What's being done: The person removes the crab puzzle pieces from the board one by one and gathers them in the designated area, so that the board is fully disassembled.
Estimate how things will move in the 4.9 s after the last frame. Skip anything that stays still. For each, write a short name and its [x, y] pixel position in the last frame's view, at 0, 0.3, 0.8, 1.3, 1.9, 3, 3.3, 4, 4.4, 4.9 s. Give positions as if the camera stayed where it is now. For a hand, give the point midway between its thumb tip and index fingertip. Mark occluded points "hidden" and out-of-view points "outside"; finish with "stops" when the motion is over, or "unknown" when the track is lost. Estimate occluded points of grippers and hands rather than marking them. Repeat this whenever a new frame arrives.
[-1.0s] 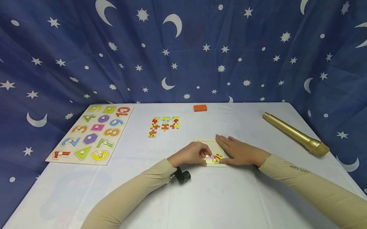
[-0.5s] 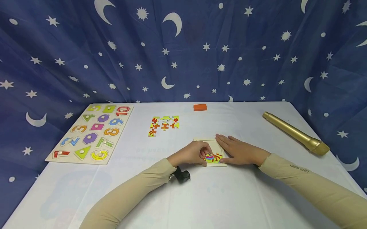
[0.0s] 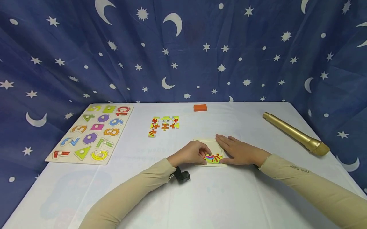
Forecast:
rainbow-striped jigsaw piece: [209, 158] [207, 156] [185, 138] [166, 133] stops
left hand: [208, 160] [205, 156] [183, 139] [165, 133] [161, 134] [180, 134] [198, 145] [214, 159] stops

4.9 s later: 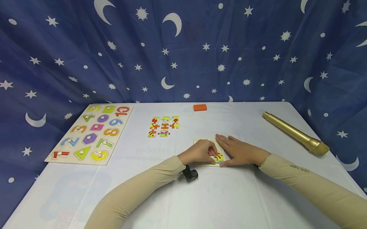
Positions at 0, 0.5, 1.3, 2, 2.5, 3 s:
yellow and red corner jigsaw piece: [218, 158] [213, 155] [187, 135] [173, 133] stops
left hand: [215, 159] [209, 156] [184, 137] [170, 134] stops

